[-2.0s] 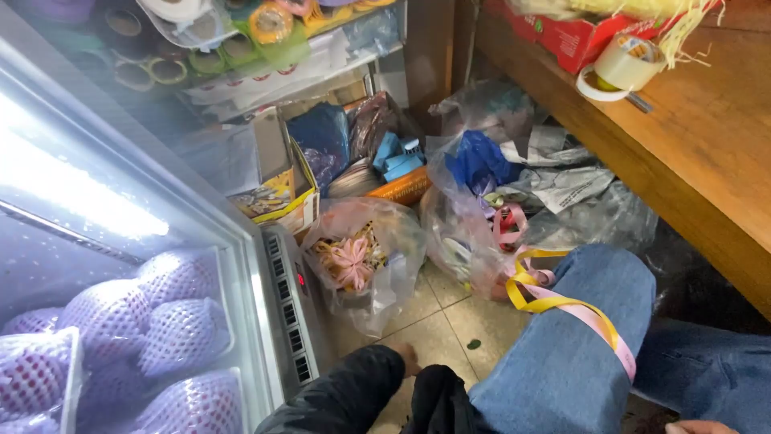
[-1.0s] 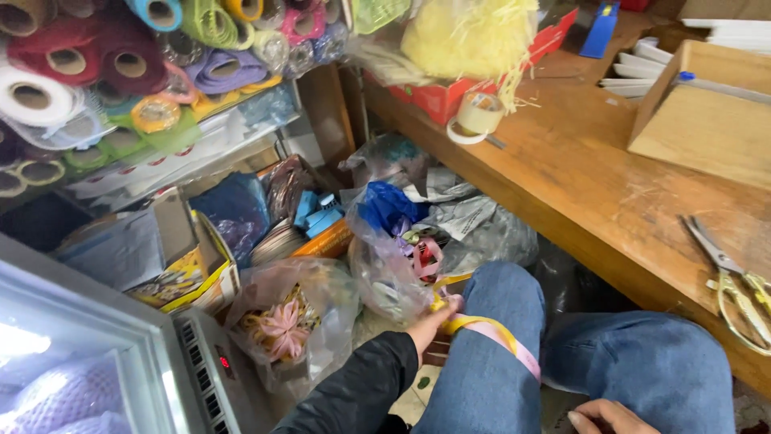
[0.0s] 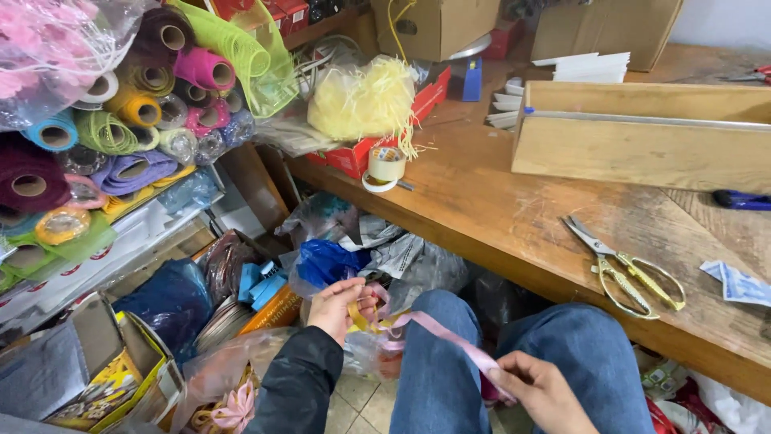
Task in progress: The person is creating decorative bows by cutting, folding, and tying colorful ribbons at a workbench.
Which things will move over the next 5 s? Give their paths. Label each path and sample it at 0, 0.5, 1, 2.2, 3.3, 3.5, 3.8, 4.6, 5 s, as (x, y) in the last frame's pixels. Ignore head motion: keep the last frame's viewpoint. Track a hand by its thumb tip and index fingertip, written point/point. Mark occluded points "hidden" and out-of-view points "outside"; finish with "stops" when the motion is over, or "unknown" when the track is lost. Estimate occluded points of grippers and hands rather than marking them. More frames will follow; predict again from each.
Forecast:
yellow satin ribbon: (359, 316) (353, 240) (331, 218) (354, 282) (384, 304) (352, 277) (343, 203) outside (516, 89)
pink satin ribbon: (443, 334) (431, 340) (414, 356) (335, 227) (418, 214) (440, 222) (421, 271) (384, 304) (384, 304)
white ribbon spool: hidden (382, 287) (349, 298) (342, 288) hidden hidden (360, 250) (517, 237) (445, 325)
left hand: (360, 287)/(363, 280) (339, 206)/(347, 193) (329, 178)/(339, 168) (297, 222)/(300, 215) (361, 303)/(360, 301) (332, 267)/(333, 262) (335, 202)/(340, 202) outside outside
right hand: (492, 372)/(491, 379) (476, 396)/(480, 400) (477, 401)/(476, 404) (346, 203)/(343, 207) (458, 174)/(455, 180) (503, 186)/(505, 194) (457, 221)/(448, 221) (606, 308)/(587, 298) (447, 340)/(465, 297)

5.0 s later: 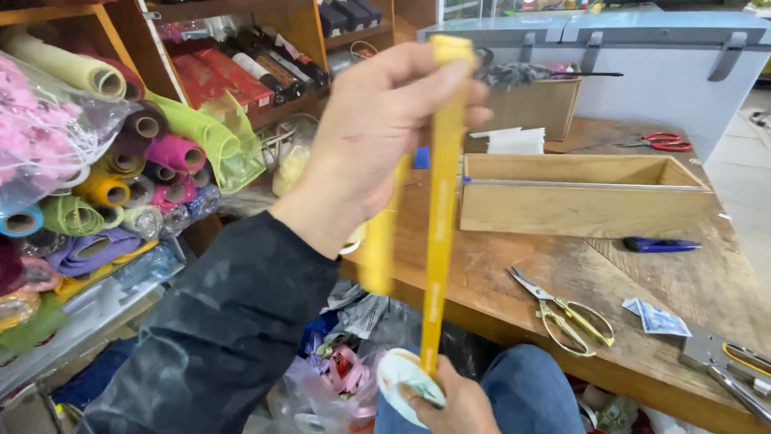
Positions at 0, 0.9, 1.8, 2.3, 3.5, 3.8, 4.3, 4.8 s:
yellow satin ribbon: (443, 181) (319, 284) (537, 401) (538, 403) (517, 406) (481, 401) (425, 351) (494, 386)
white ribbon spool: (410, 385) (577, 379) hidden hidden hidden hidden hidden hidden
right hand: (412, 400)/(427, 355) (572, 396)/(610, 374) (593, 401)/(588, 392) (556, 399)/(556, 387) (522, 416)/(531, 388) (613, 427)/(594, 394) unknown

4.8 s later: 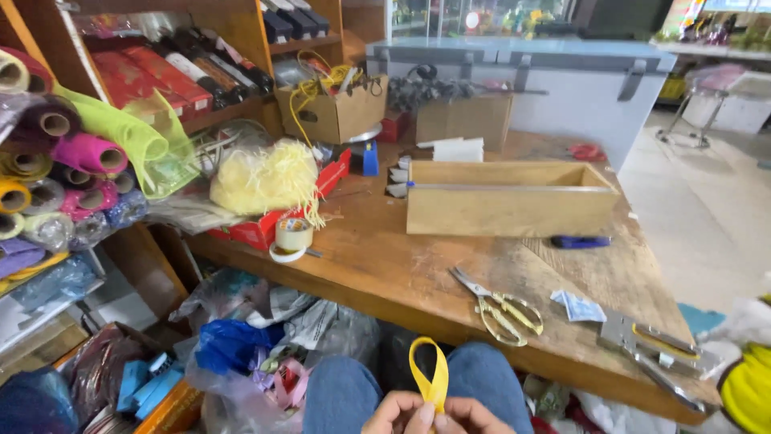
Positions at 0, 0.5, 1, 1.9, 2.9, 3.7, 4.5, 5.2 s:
yellow satin ribbon: (431, 380) (445, 409) (447, 408) (461, 413) outside outside outside (560, 313)
left hand: (431, 405)/(430, 413) (442, 414)/(438, 410) (437, 420)/(444, 399) (448, 427)/(436, 382) (441, 432)/(443, 406) outside/(448, 403) outside/(442, 395) (421, 409)/(424, 399)
right hand: (437, 412)/(434, 413) (451, 416)/(448, 415) (448, 415)/(448, 415) (459, 404)/(454, 401) (458, 433)/(447, 424) outside/(442, 430) outside/(445, 425) (580, 325)/(577, 307)

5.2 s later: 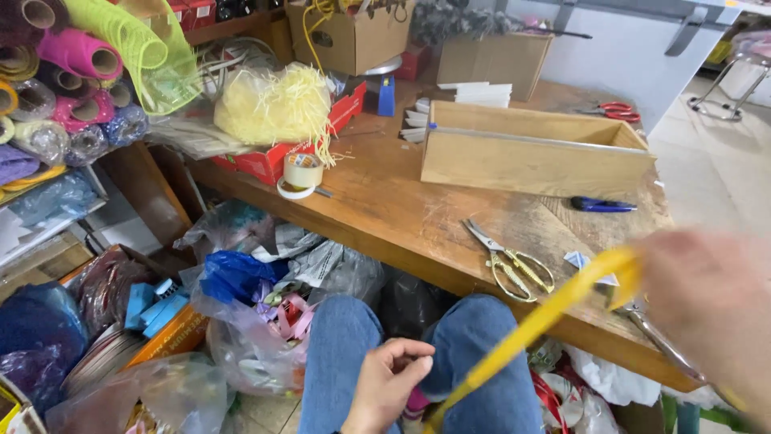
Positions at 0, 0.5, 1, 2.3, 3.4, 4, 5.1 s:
yellow satin ribbon: (590, 280) (638, 265) (749, 230) (461, 357) stops
left hand: (429, 360)/(432, 350) (617, 247)/(683, 284) (520, 275)/(535, 249) (420, 360)/(438, 335) (441, 386)/(452, 340) stops

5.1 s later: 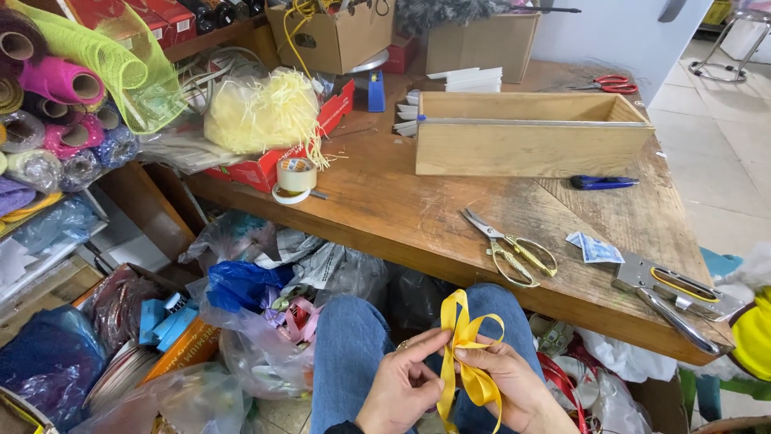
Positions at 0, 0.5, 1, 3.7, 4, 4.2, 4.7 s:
yellow satin ribbon: (464, 352) (462, 353) (464, 358) (532, 413) (535, 382) (512, 333) (504, 355)
left hand: (442, 384)/(450, 334) (445, 383)/(450, 333) (448, 382)/(453, 334) (530, 379)/(538, 392) (555, 328)/(568, 320) (489, 322)/(469, 282) (419, 348)/(433, 331)

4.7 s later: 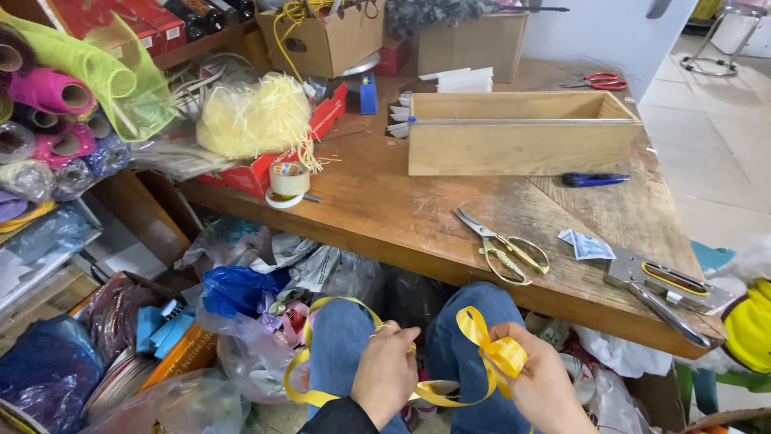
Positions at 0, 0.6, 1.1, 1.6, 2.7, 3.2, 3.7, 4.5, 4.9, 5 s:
yellow satin ribbon: (488, 352) (491, 348) (470, 359) (469, 358) (462, 361) (476, 324) (585, 292) (605, 269) (592, 276) (587, 276)
left hand: (405, 348)/(420, 331) (410, 364)/(420, 373) (432, 347)/(440, 335) (441, 367)/(449, 334) (445, 374)/(453, 338) (392, 333)/(404, 312) (555, 233)/(582, 253) (450, 300)/(457, 277) (424, 329)/(455, 296) (421, 315)/(440, 285)
right hand: (485, 358)/(489, 352) (481, 356)/(480, 348) (462, 359)/(450, 348) (461, 360)/(450, 346) (451, 363)/(445, 345) (522, 341)/(498, 309) (639, 302)/(628, 270) (666, 259)/(644, 246) (646, 264)/(623, 253) (625, 273)/(608, 259)

